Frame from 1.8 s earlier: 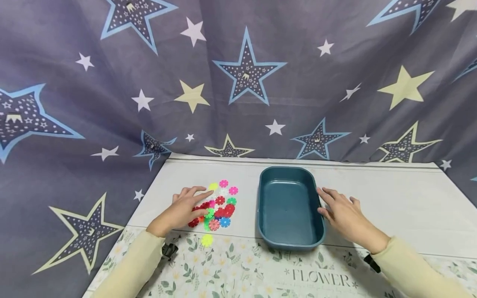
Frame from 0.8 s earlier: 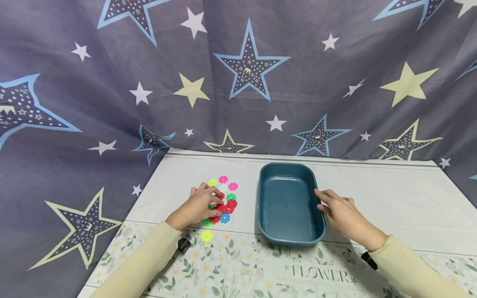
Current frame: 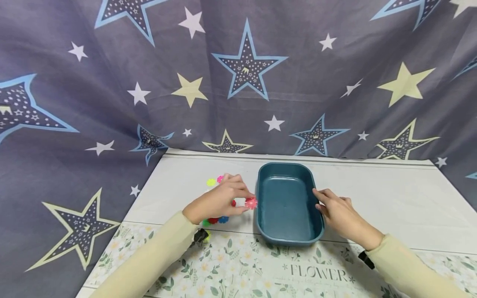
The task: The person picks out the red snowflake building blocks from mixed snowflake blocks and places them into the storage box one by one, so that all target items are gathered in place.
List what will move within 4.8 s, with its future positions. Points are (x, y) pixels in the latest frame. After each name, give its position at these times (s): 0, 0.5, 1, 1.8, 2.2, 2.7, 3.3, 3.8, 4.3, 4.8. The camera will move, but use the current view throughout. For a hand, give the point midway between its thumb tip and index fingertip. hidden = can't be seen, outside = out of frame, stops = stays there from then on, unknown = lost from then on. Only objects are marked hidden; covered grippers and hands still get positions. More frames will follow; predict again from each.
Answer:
red snowflake block: (251, 203) (274, 234) (284, 235) (278, 221) stops
red snowflake block: (230, 204) (230, 204) (230, 204) (230, 204) (230, 204) (230, 204) (230, 204) (232, 203) (234, 200) (264, 194)
left hand: (247, 204) (265, 217) (276, 226) (269, 223) (270, 220) (243, 211) (215, 210) (229, 205) (232, 201) (261, 197)

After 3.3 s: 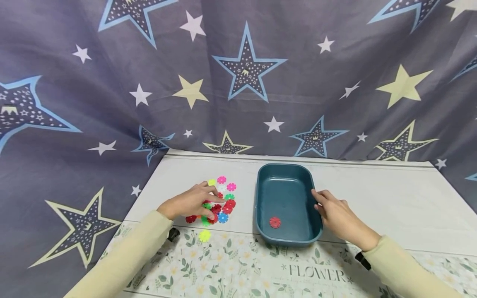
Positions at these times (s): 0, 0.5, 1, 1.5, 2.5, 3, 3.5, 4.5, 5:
red snowflake block: (230, 204) (232, 203) (233, 200) (263, 194) (278, 207) stops
left hand: (215, 210) (228, 205) (232, 201) (260, 197) (273, 209) (275, 202) (246, 196) (216, 197) (215, 198)

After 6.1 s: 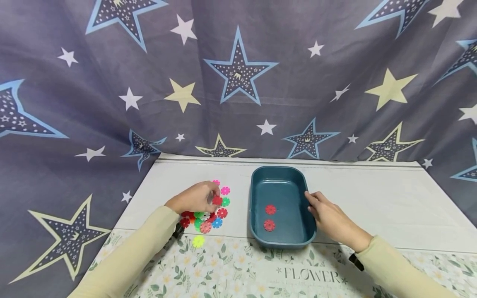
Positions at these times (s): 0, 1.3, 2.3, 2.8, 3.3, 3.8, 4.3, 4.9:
red snowflake block: (217, 200) (269, 196) stops
red snowflake block: (221, 213) (221, 213) (221, 213) (221, 213) (221, 213) (221, 213) (222, 210) (242, 183)
left hand: (213, 202) (266, 197) (264, 199) (259, 184) (205, 186) (218, 213) (219, 210) (239, 184)

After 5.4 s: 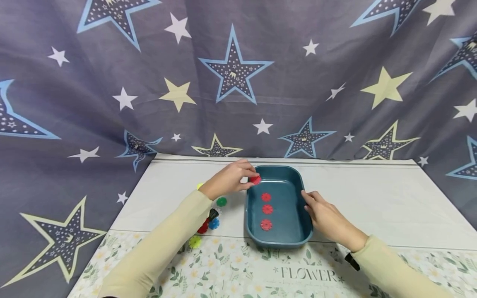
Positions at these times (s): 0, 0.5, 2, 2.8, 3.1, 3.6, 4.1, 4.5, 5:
red snowflake block: (256, 179) (266, 184) stops
red snowflake block: (203, 228) (203, 228) (203, 228) (203, 228) (205, 227) (206, 226) (222, 206) (245, 217) (268, 234)
left hand: (252, 181) (262, 186) (218, 191) (202, 227) (202, 227) (204, 225) (220, 208) (242, 218) (261, 234)

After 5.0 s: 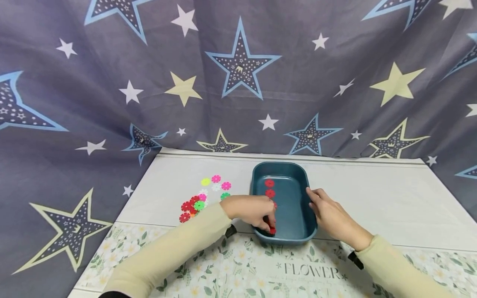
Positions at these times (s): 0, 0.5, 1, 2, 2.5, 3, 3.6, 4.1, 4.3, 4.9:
red snowflake block: hidden hidden hidden (211, 214) (214, 205) (236, 189) (269, 180) (283, 175) (288, 177) (286, 187)
left hand: (266, 230) (265, 227) (264, 220) (208, 216) (213, 206) (233, 192) (264, 182) (278, 178) (282, 180) (279, 190)

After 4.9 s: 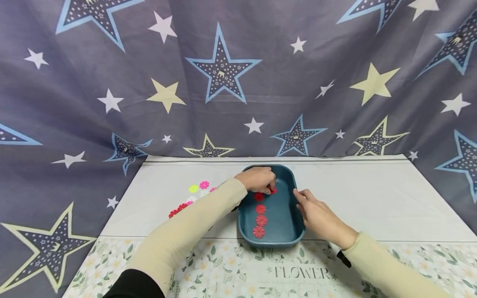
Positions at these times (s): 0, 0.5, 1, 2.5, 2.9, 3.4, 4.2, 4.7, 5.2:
red snowflake block: (174, 213) (174, 213) (174, 213) (170, 217) (169, 212) (211, 191) (269, 209) (273, 212) (275, 210)
left hand: (267, 192) (263, 186) (205, 194) (169, 217) (167, 213) (210, 192) (264, 210) (268, 215) (271, 209)

